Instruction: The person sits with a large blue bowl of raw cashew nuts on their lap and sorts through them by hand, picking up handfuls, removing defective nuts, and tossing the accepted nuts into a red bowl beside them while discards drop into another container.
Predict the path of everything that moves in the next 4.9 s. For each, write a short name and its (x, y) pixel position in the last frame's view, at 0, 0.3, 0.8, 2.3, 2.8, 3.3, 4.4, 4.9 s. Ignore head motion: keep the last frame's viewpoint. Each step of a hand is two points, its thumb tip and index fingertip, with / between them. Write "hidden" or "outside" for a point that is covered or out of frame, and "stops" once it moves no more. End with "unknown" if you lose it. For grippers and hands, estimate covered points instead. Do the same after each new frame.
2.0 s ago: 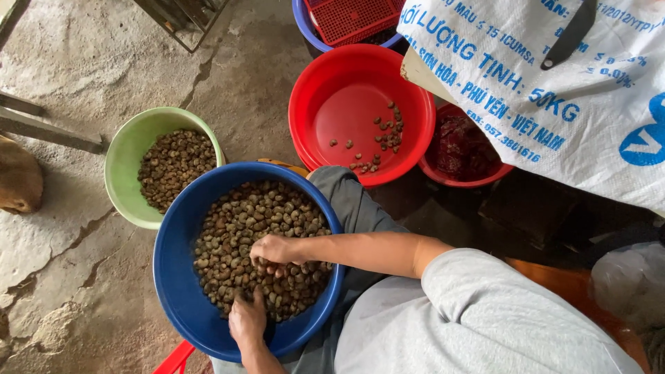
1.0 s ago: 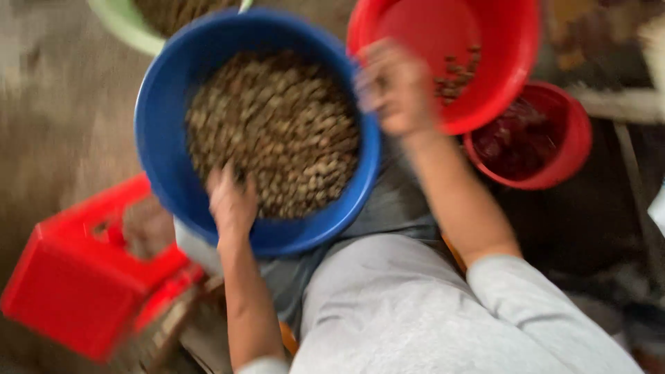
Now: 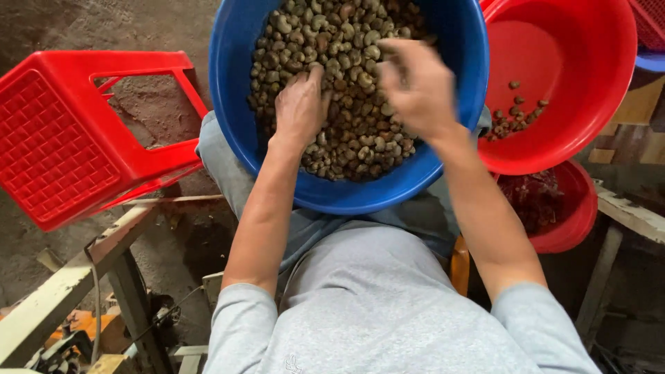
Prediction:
handful of cashew nuts: hidden hidden hidden hidden (374, 76) hidden hidden (340, 87)
handful of cashew nuts: hidden hidden hidden hidden (293, 92) hidden hidden (284, 63)
left hand: (325, 95)/(317, 76) (320, 78)/(317, 78) (316, 69)/(315, 73) (311, 106)/(300, 91) (284, 65)/(299, 72) (305, 99)/(283, 84) (295, 101)/(280, 95) (300, 47)/(308, 63)
right hand: (384, 64)/(383, 41) (349, 66)/(344, 47) (359, 51)/(359, 58) (340, 96)/(334, 84) (361, 52)/(350, 54) (342, 103)/(343, 94) (332, 97)/(320, 75) (333, 71)/(331, 87)

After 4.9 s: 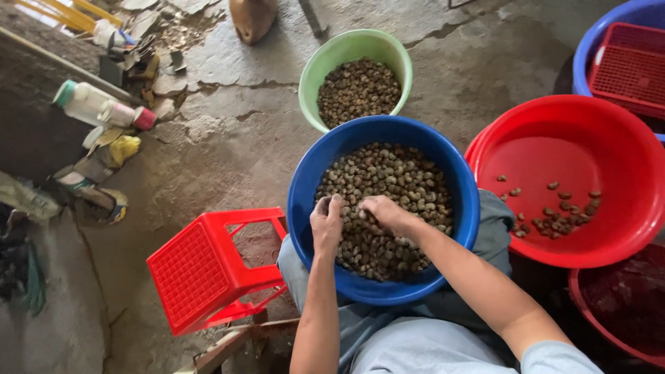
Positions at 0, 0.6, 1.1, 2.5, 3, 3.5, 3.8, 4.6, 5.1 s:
handful of cashew nuts: (368, 216) (401, 193) (518, 192) hidden hidden hidden hidden hidden hidden
left hand: (335, 196)/(343, 203) (370, 216)/(370, 209) (372, 227)/(372, 216) (358, 216)/(355, 205) (363, 209)/(359, 206) (346, 180)/(353, 190) (356, 198)/(348, 197) (366, 218)/(352, 213) (363, 218)/(357, 214)
right hand: (361, 206)/(362, 216) (400, 165)/(392, 177) (538, 177)/(524, 178) (373, 199)/(370, 192) (372, 197)/(372, 187) (370, 200)/(364, 192) (366, 203)/(359, 190) (376, 191)/(369, 183) (373, 201)/(369, 196)

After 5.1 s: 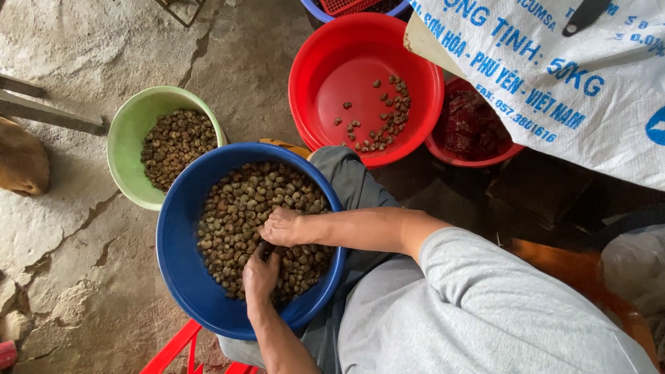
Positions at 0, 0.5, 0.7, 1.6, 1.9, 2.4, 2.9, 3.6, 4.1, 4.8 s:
handful of cashew nuts: (266, 252) (258, 256) (246, 266) (230, 256) hidden hidden hidden (261, 251) (267, 251) (382, 125)
left hand: (273, 252)/(268, 251) (269, 254)/(264, 241) (243, 258)/(235, 245) (238, 248)/(236, 247) (252, 252)/(239, 251) (240, 251)/(230, 254) (247, 252)/(232, 257) (245, 248)/(243, 242) (249, 255)/(235, 245) (288, 249)/(271, 242)
right hand: (269, 229)/(264, 226) (269, 230)/(274, 229) (256, 239)/(263, 237) (273, 251)/(268, 243) (266, 229)/(248, 224) (268, 222)/(251, 214) (239, 238)/(252, 241) (245, 235)/(257, 243) (245, 249)/(252, 249) (371, 107)/(373, 113)

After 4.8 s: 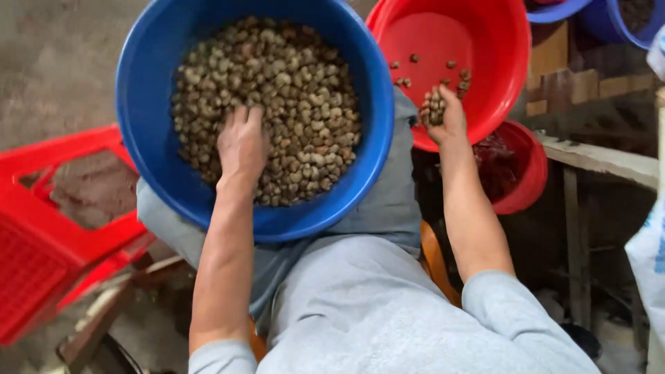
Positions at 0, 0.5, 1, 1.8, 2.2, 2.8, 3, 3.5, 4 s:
handful of cashew nuts: hidden hidden hidden hidden (196, 100) (210, 105) (215, 106) hidden hidden
left hand: (264, 137)/(256, 116) (223, 109)/(235, 103) (226, 97)/(232, 89) (245, 95)/(238, 83) (169, 83)/(182, 77) (237, 104)/(224, 92) (209, 89)/(213, 85) (264, 98)/(259, 90) (280, 123)/(277, 102)
right hand: (442, 83)/(436, 90) (438, 75)/(462, 60) (279, 87)/(262, 67) (277, 76)/(277, 64) (274, 101)/(267, 81) (279, 115)/(280, 103) (267, 89)/(264, 86) (311, 38)/(298, 42) (299, 43)/(293, 45)

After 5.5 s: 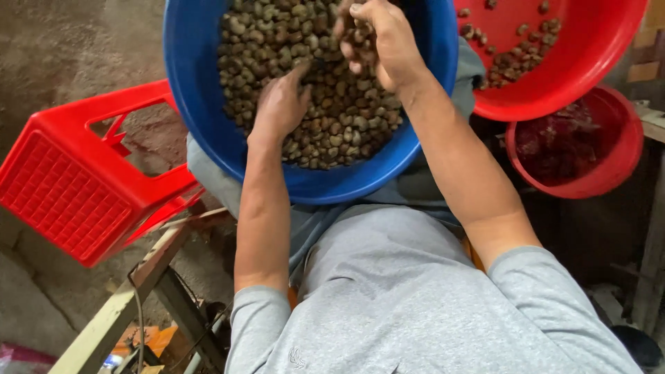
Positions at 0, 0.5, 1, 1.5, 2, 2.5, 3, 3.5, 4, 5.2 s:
handful of cashew nuts: (359, 39) (364, 37) (369, 36) (374, 34) (359, 54) (347, 70) (338, 83) (326, 78) (381, 24) hidden
left hand: (306, 88)/(307, 60) (271, 51)/(281, 58) (270, 54)/(281, 61) (324, 66)/(317, 56) (327, 78)/(326, 63) (311, 52)/(311, 50) (263, 33)/(280, 39) (327, 75)/(332, 63) (298, 44)/(295, 27) (332, 68)/(328, 46)
right hand: (358, 9)/(347, 18) (332, 93)/(319, 76) (332, 87)/(330, 75) outside/(357, 9) (350, 47)/(355, 31) (352, 71)/(356, 44) (318, 53)/(322, 66) (323, 33)/(313, 51) outside/(383, 17) outside

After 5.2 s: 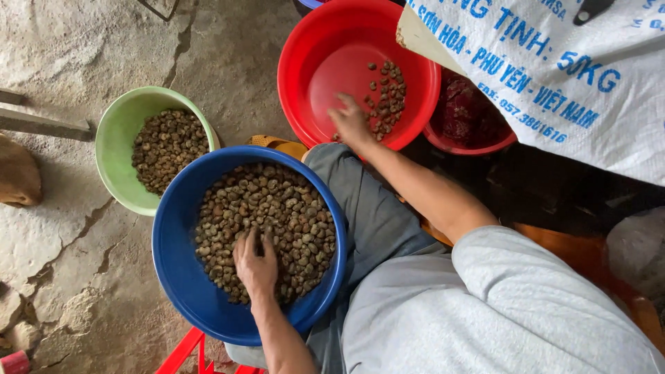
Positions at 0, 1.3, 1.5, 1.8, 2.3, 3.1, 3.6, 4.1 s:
handful of cashew nuts: hidden hidden hidden (234, 272) (215, 284) hidden hidden hidden
left hand: (266, 236)/(254, 227) (253, 245)/(242, 236) (246, 245)/(239, 237) (222, 263)/(219, 254) (207, 280)/(201, 267) (229, 276)/(224, 272) (242, 259)/(223, 255) (234, 255)/(233, 250)
right hand: (323, 108)/(332, 94) (244, 217)/(239, 212) (243, 214)/(241, 209) (241, 212)/(240, 209) (236, 204)/(230, 200) (257, 205)/(262, 207) (264, 216)/(249, 203) (257, 225)/(251, 211)

